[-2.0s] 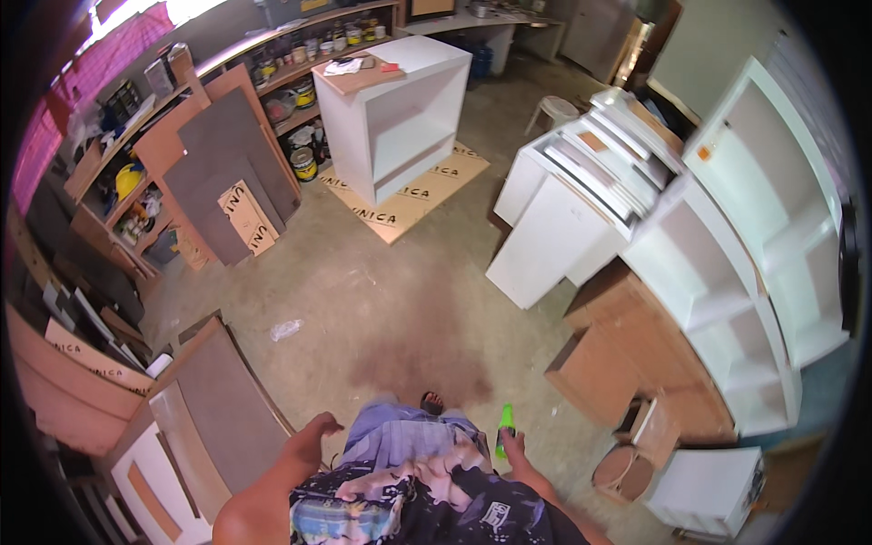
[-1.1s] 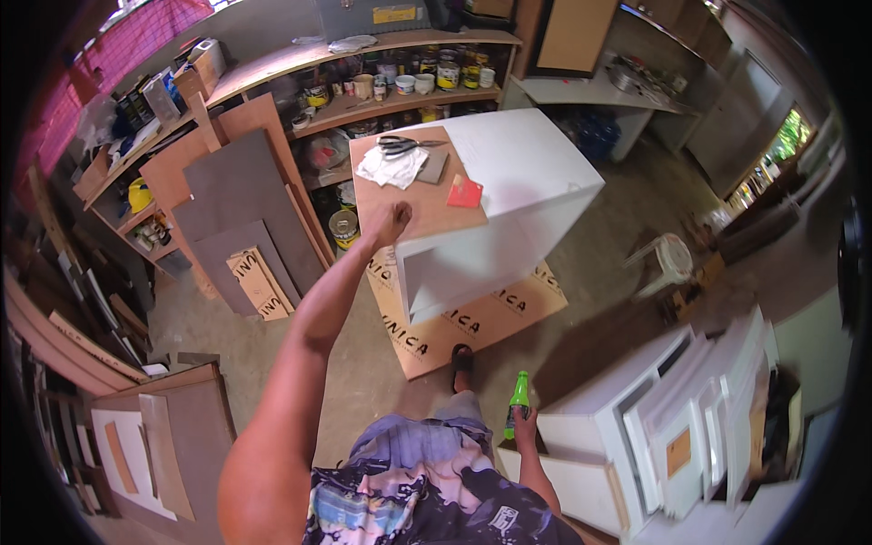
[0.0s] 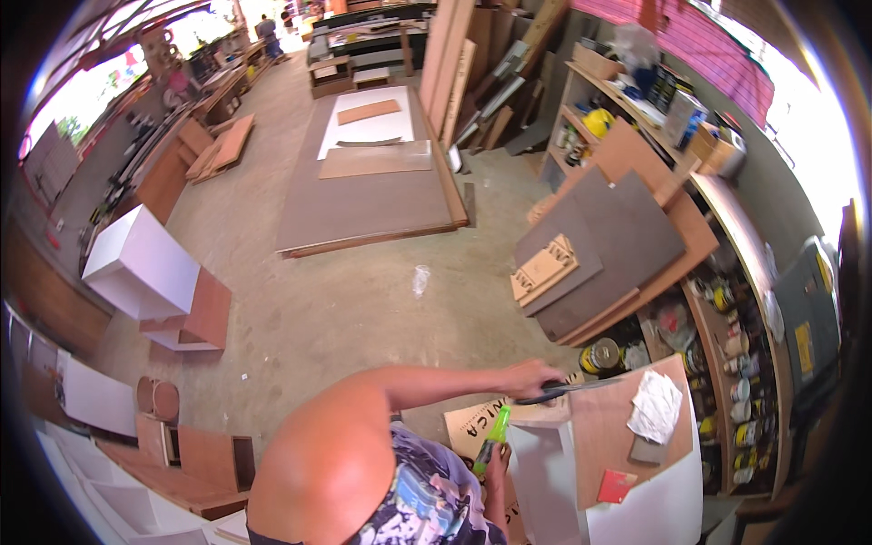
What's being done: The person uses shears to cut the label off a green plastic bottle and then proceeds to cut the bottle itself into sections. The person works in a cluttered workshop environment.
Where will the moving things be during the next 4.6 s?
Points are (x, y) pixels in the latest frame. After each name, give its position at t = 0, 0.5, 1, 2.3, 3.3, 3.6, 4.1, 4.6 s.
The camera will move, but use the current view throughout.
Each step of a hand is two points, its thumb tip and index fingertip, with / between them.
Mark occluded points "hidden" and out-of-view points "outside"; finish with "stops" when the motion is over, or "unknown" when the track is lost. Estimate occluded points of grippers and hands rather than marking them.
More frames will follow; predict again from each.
green plastic bottle: (492, 443) (446, 278) (434, 227) (429, 197) (434, 208) (442, 216) (429, 237) (447, 221)
black-handled shears: (561, 390) (381, 334) (380, 284) (371, 242) (382, 251) (389, 253) (385, 240) (389, 259)
printed plastic bottle label: (488, 451) (441, 287) (428, 238) (424, 206) (428, 218) (437, 225) (424, 245) (442, 230)
left hand: (554, 408)/(561, 389) (374, 359)/(376, 331) (369, 314)/(370, 276) (361, 270)/(364, 240) (371, 274)/(375, 249) (379, 277)/(384, 253) (391, 261)/(396, 268) (379, 282)/(386, 259)
right hand: (498, 445)/(502, 444) (455, 281)/(447, 278) (451, 228)/(430, 227) (444, 200)/(429, 197) (450, 213)/(434, 210) (452, 222)/(444, 219) (450, 238)/(439, 236) (467, 227)/(450, 221)

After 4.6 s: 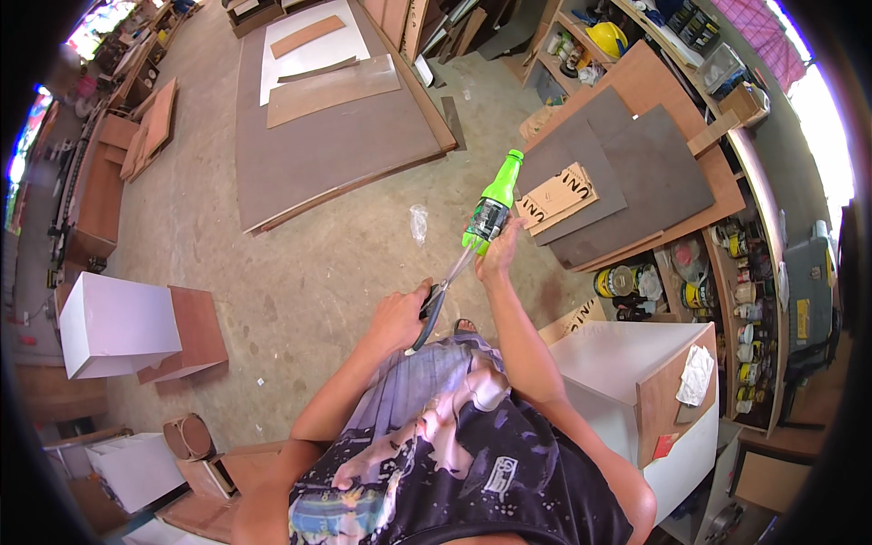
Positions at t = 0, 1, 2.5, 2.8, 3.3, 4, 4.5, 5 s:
green plastic bottle: (493, 207) (472, 207) (477, 250) (449, 224) (455, 228) (442, 245) (436, 239) (434, 230)
black-handled shears: (440, 292) (426, 277) (380, 223) (414, 234) (414, 234) (421, 242) (417, 243) (410, 234)
printed plastic bottle label: (488, 221) (468, 222) (468, 264) (442, 241) (447, 243) (442, 249) (436, 248) (434, 238)
left hand: (431, 318)/(426, 279) (438, 296)/(425, 269) (405, 244)/(392, 219) (431, 260)/(409, 233) (436, 260)/(413, 234) (423, 256)/(409, 233) (423, 264)/(406, 235) (419, 252)/(402, 227)
right hand: (525, 218)/(495, 204) (504, 217)/(481, 202) (475, 246)/(475, 237) (448, 226)/(457, 216) (456, 227)/(449, 226) (424, 257)/(443, 240) (434, 265)/(443, 236) (431, 252)/(444, 228)

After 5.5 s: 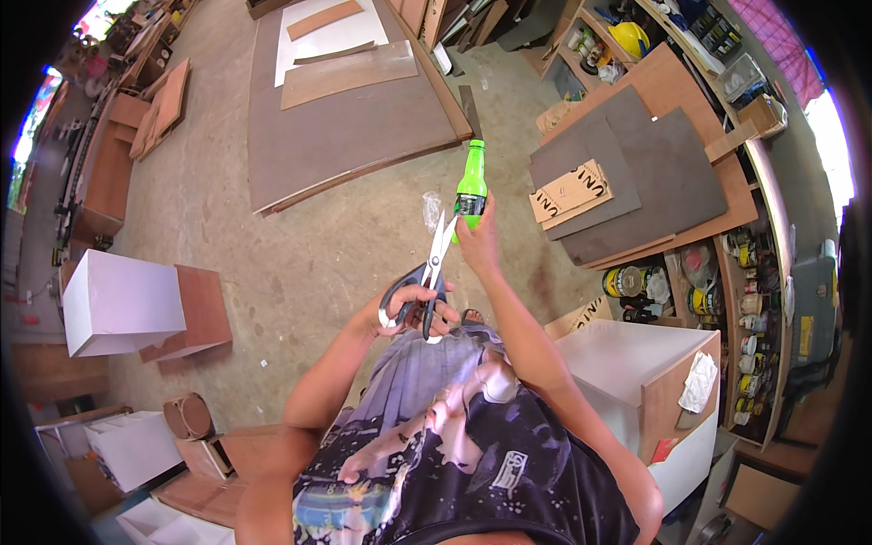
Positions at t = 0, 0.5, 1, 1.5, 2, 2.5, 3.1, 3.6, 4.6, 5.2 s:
green plastic bottle: (471, 193) (469, 186) (467, 188) (451, 206) (459, 214) (469, 224) (447, 229) (459, 291) (622, 280) (664, 326)
black-handled shears: (428, 277) (436, 267) (442, 268) (422, 255) (423, 210) (383, 217) (388, 225) (350, 176) (551, 209) (575, 226)
printed plastic bottle label: (470, 204) (467, 203) (464, 199) (450, 220) (454, 224) (432, 238) (424, 238) (409, 229) (531, 251) (529, 280)
left hand: (429, 292)/(452, 288) (432, 268)/(466, 276) (451, 285)/(459, 274) (438, 265)/(441, 257) (439, 227)/(420, 207) (413, 228)/(394, 212) (405, 210)/(404, 216) (362, 154)/(357, 165) (568, 221)/(564, 199) (586, 235)/(576, 232)
right hand: (459, 219)/(487, 191) (456, 218)/(490, 185) (450, 221)/(491, 187) (439, 243)/(475, 199) (448, 233)/(464, 215) (464, 245)/(463, 227) (434, 252)/(440, 233) (473, 308)/(463, 286) (607, 283)/(616, 280) (650, 335)/(662, 334)

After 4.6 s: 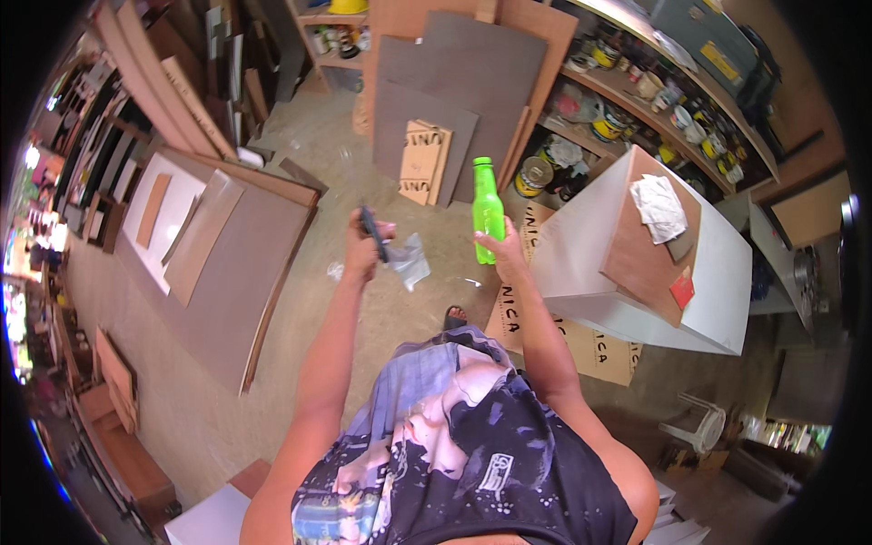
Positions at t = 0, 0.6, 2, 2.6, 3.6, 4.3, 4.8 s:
green plastic bottle: (488, 214) (568, 207) (627, 242) stops
black-handled shears: (371, 232) (412, 212) (591, 269) (601, 277) (604, 281) (600, 285) (608, 278)
printed plastic bottle label: (407, 260) (423, 284) (515, 232) stops
left hand: (391, 226)/(374, 211) (427, 210)/(420, 213) (588, 284)/(579, 284) (601, 296)/(591, 296) (605, 301)/(596, 299) (597, 303)/(589, 300) (610, 294)/(601, 296)
right hand: (474, 234)/(486, 217) (560, 231)/(576, 212) (625, 275)/(644, 246) (628, 285)/(642, 244) (629, 284)/(640, 244) (623, 285)/(639, 245) (632, 277)/(641, 247)

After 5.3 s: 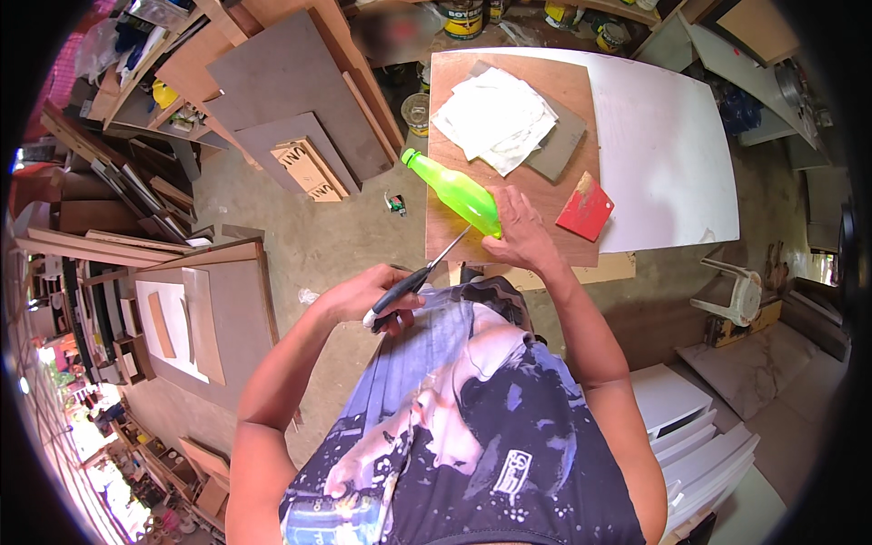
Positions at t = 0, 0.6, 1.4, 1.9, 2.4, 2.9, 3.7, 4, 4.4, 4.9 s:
green plastic bottle: (458, 195) (453, 194) (449, 192) (450, 194) (484, 183) (549, 193) (477, 233) (448, 238) (409, 228) (313, 271)
black-handled shears: (417, 277) (420, 273) (434, 259) (430, 261) (404, 256) (441, 196) (500, 178) stops
left hand: (424, 302)/(409, 307) (422, 298)/(410, 304) (432, 284)/(420, 292) (431, 283)/(417, 294) (411, 285)/(420, 247) (457, 211)/(437, 193) (483, 255)/(492, 201) (454, 267)/(461, 212) (435, 254)/(428, 206) (329, 273)/(320, 253)
right hand: (494, 234)/(492, 192) (484, 237)/(485, 194) (483, 236)/(485, 200) (480, 233)/(485, 194) (497, 208)/(512, 177) (581, 207)/(584, 195) (486, 270)/(508, 209) (464, 273)/(475, 216) (436, 255)/(437, 201) (326, 260)/(317, 247)

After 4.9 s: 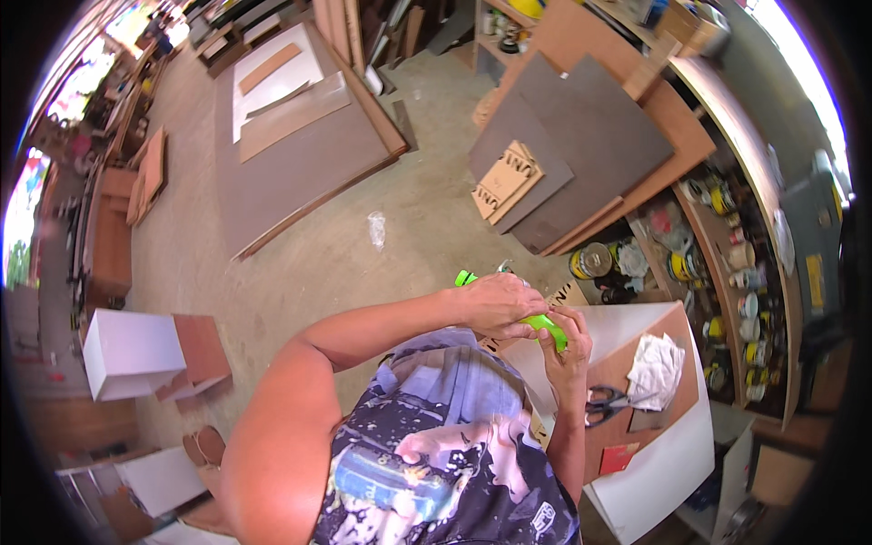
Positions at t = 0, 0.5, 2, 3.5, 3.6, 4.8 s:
green plastic bottle: (522, 315) (445, 275) (311, 372) (219, 405) (214, 406) (136, 433)
left hand: (532, 336)/(537, 312) (462, 282)/(454, 276) (334, 375)/(327, 366) (221, 401)/(220, 394) (215, 402)/(214, 396) (191, 463)/(197, 465)
right hand: (543, 329)/(550, 315) (466, 270)/(470, 267) (322, 376)/(324, 358) (218, 396)/(214, 389) (211, 399)/(208, 392) (131, 426)/(133, 424)

